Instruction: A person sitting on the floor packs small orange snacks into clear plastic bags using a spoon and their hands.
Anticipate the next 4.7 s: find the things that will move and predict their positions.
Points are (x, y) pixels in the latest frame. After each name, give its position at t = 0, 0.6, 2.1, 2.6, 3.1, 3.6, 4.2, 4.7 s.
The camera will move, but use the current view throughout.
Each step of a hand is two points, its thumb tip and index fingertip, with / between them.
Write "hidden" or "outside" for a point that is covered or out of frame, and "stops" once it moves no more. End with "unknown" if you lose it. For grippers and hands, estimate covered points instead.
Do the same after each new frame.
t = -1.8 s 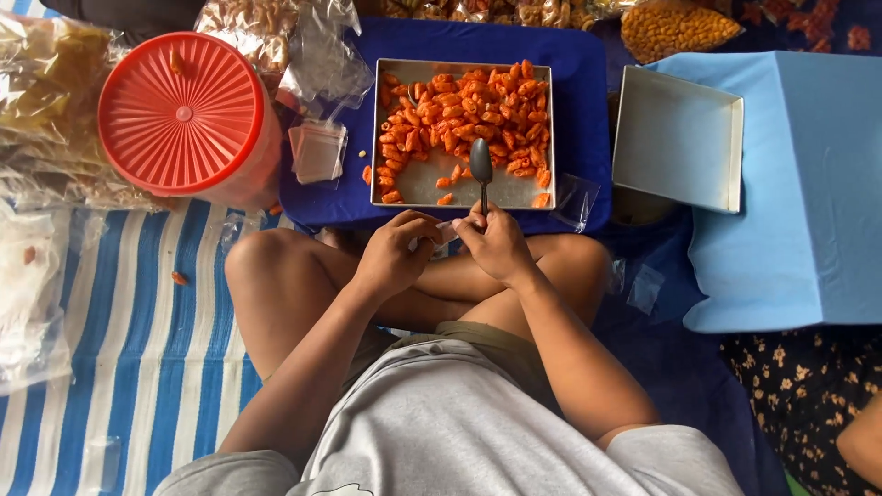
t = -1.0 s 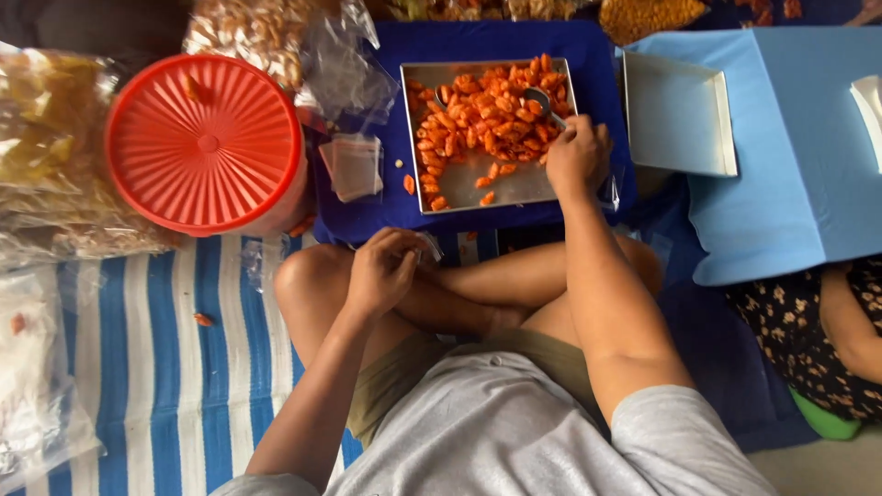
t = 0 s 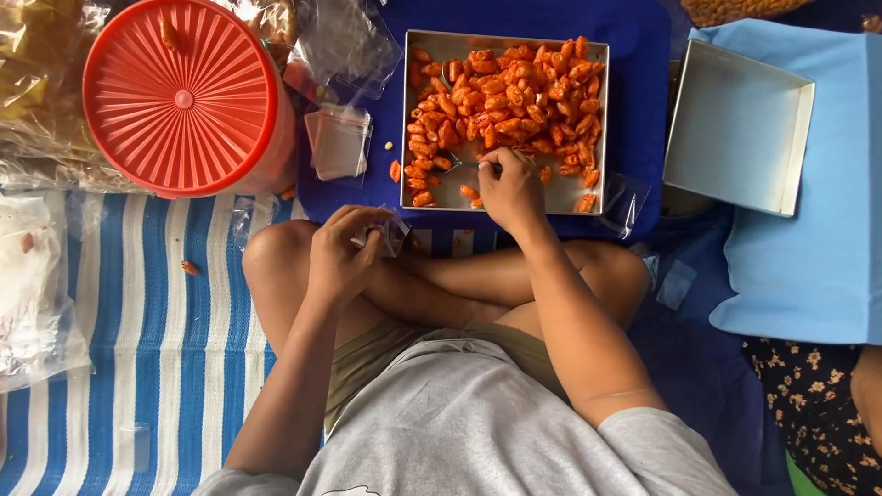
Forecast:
dark spoon: (469, 164) (508, 180) (512, 180) (499, 187) (511, 183) (477, 190) (511, 175) (513, 172)
small clear plastic bag: (387, 234) (433, 190) (465, 176) (466, 173) (400, 162) (403, 170) (445, 165) (456, 165)
left hand: (377, 233)/(393, 220) (445, 187)/(460, 171) (461, 169)/(471, 156) (446, 166)/(456, 160) (374, 158)/(383, 139) (378, 164)/(386, 148) (428, 155)/(435, 141) (443, 158)/(451, 146)
right hand: (486, 167)/(484, 169) (548, 176)/(544, 173) (538, 180)/(532, 178) (530, 194)/(522, 188) (539, 195)/(530, 188) (508, 194)/(499, 190) (535, 182)/(535, 178) (534, 176)/(537, 173)

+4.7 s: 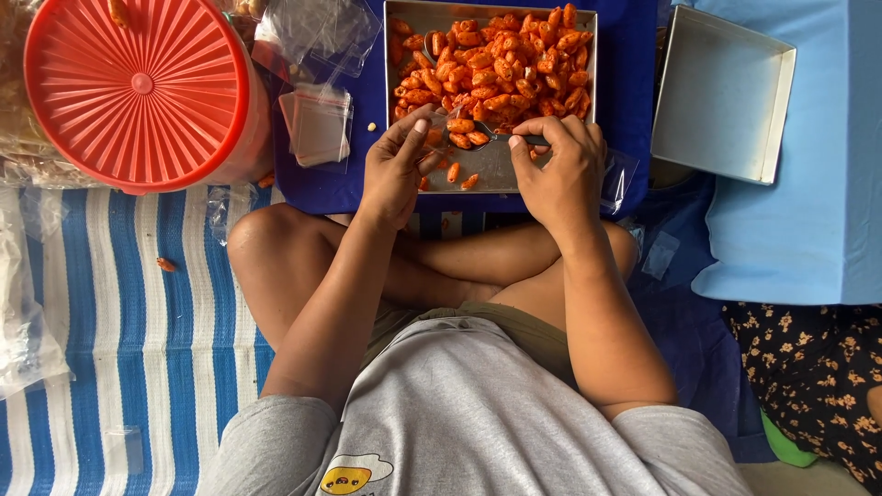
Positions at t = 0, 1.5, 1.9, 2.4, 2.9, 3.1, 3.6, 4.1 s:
dark spoon: (493, 138) (478, 135) (543, 152) (490, 159) (456, 166) (474, 156) (491, 137) (448, 149)
small clear plastic bag: (434, 135) (448, 142) (411, 123) (369, 125) (360, 131) (364, 133) (384, 140) (369, 140)
left hand: (421, 128)/(428, 115) (424, 128)/(441, 119) (372, 116)/(391, 105) (334, 118)/(352, 103) (324, 127)/(343, 111) (329, 126)/(347, 110) (352, 129)/(364, 114) (335, 133)/(349, 119)
right hand: (515, 141)/(518, 137) (506, 140)/(503, 137) (565, 158)/(562, 155) (514, 161)/(509, 157) (480, 165)/(477, 161) (497, 155)/(493, 153) (514, 140)/(513, 135) (470, 151)/(467, 148)

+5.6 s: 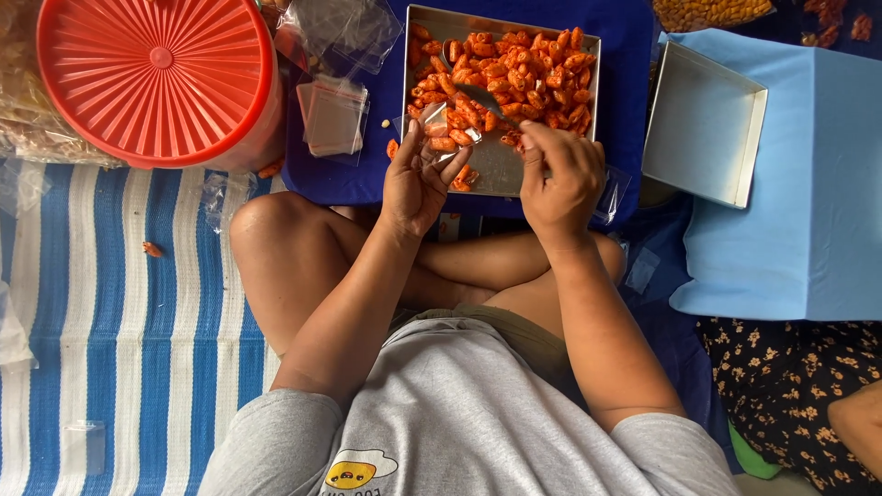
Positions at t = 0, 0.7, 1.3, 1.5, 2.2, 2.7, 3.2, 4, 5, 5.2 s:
dark spoon: (496, 110) (509, 107) (504, 119) (489, 126) (494, 126) (497, 121) (538, 110) (490, 164) (501, 117) (495, 151)
small clear plastic bag: (444, 135) (472, 159) (468, 169) (468, 168) (463, 168) (478, 167) (489, 166) (399, 147) (449, 161) (474, 181)
left hand: (412, 123)/(435, 108) (447, 144)/(468, 130) (469, 173)/(476, 152) (477, 178)/(467, 147) (473, 172)/(457, 128) (476, 145)/(465, 132) (488, 178)/(479, 149) (373, 142)/(381, 134) (418, 158)/(433, 152) (442, 173)/(455, 163)
right hand: (530, 135)/(523, 124) (491, 151)/(499, 153) (487, 172)/(500, 170) (478, 176)/(491, 175) (489, 173)/(489, 176) (486, 162)/(492, 164) (506, 149)/(509, 155) (513, 164)/(512, 163) (494, 153)/(500, 156) (500, 167)/(503, 177)

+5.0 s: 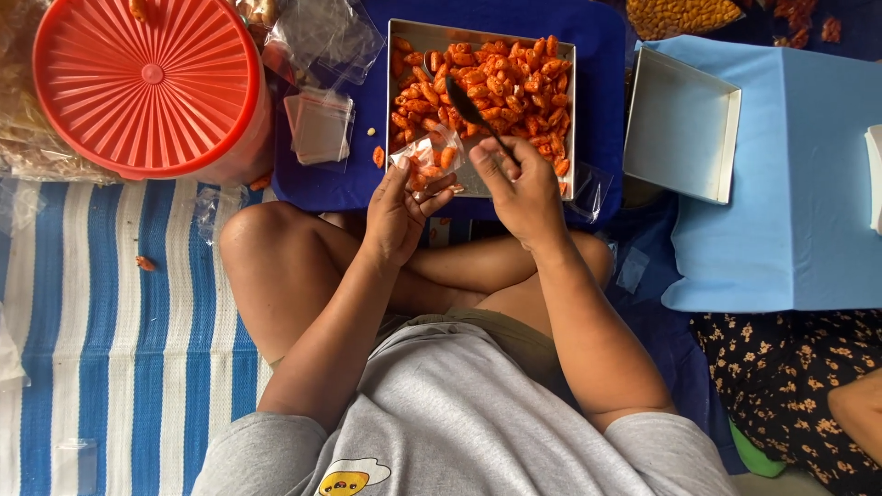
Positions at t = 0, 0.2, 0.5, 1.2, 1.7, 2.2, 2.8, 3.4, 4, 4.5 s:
dark spoon: (478, 120) (475, 153) (620, 114) (672, 180) (661, 199) (630, 204) (619, 206) (623, 212) (614, 213) (608, 213)
small clear plastic bag: (430, 163) (454, 179) (599, 159) (660, 181) (676, 179) stops
left hand: (402, 163)/(417, 158) (426, 177)/(439, 168) (454, 223)/(474, 199) (543, 438)/(520, 430) (357, 239)/(390, 227) (356, 197)/(365, 192) (394, 220)/(391, 222) (437, 248)/(413, 235) (459, 236)/(459, 233) (453, 239)/(452, 228)
right hand: (473, 154)/(480, 157) (481, 168)/(485, 178) (614, 146)/(609, 152) (659, 197)/(659, 201) (643, 213)/(643, 215) (628, 215)/(646, 208) (620, 221)/(638, 209) (621, 226)/(636, 214) (619, 226)/(631, 215) (619, 221)/(628, 210)

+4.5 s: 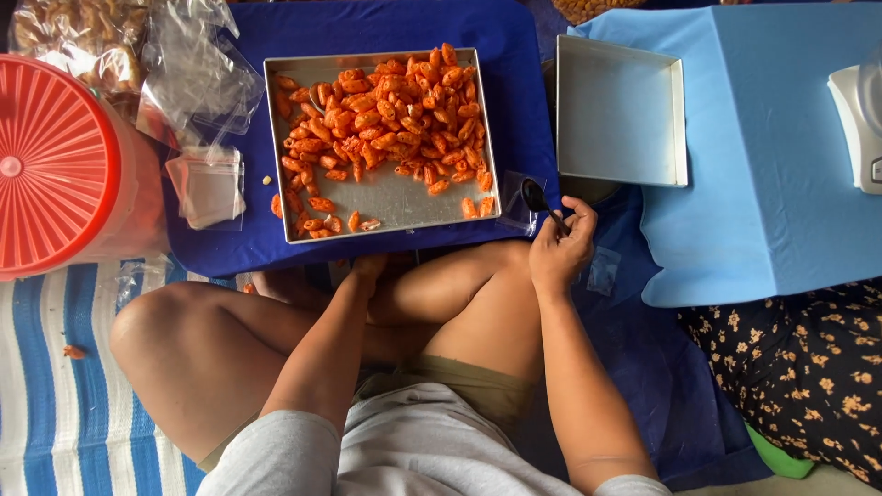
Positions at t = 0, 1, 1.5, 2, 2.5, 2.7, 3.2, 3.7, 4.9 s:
dark spoon: (544, 207) (544, 209) (543, 208) (542, 210) (543, 212) (544, 212) (549, 209) (556, 207) (356, 252)
small clear plastic bag: hidden hidden hidden hidden hidden hidden hidden (211, 181) (364, 306)
left hand: (389, 264)/(394, 249) (409, 240)/(391, 225) (426, 247)/(421, 249) (410, 254)/(417, 235) (422, 262)/(418, 251) (396, 250)/(401, 234) (387, 316)/(392, 286) (221, 209)/(216, 202) (356, 306)/(373, 300)
right hand: (560, 213)/(564, 201) (564, 215)/(562, 204) (562, 217)/(560, 206) (561, 219)/(559, 208) (563, 220)/(559, 211) (565, 220)/(560, 211) (564, 218)/(560, 208) (567, 219)/(563, 209) (360, 269)/(364, 270)

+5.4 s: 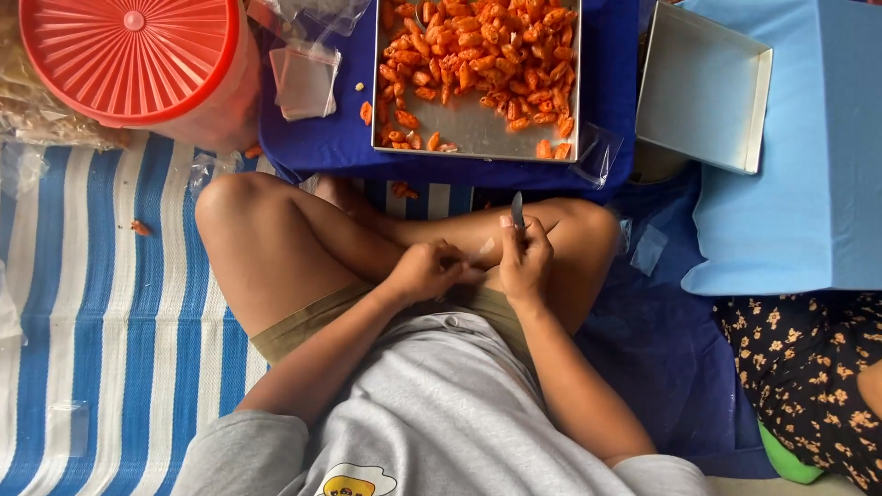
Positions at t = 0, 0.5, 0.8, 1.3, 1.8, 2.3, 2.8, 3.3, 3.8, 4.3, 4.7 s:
dark spoon: (518, 223) (509, 188) (506, 200) (505, 173) (526, 180) (508, 185) (521, 174) (516, 200) (515, 194) (532, 191) (522, 187)
small clear plastic bag: (478, 256) (453, 193) (441, 203) (430, 211) (437, 201) (427, 210) (417, 214) (418, 215) (415, 210) (417, 211) (423, 211)
left hand: (471, 269)/(467, 263) (457, 217)/(439, 212) (435, 198)/(438, 196) (417, 192)/(432, 182) (424, 196)/(433, 168) (415, 191)/(433, 185) (422, 200)/(419, 196) (428, 205)/(424, 191) (429, 208)/(429, 181) (408, 197)/(412, 164) (411, 199)/(415, 166)
right hand: (502, 218)/(501, 227) (470, 200)/(461, 202) (477, 198)/(461, 200) (463, 197)/(453, 199) (469, 190)/(461, 191) (458, 198)/(452, 193) (485, 199)/(457, 196) (460, 215)/(443, 214) (464, 208)/(448, 204) (479, 198)/(465, 193) (477, 201)/(464, 200)

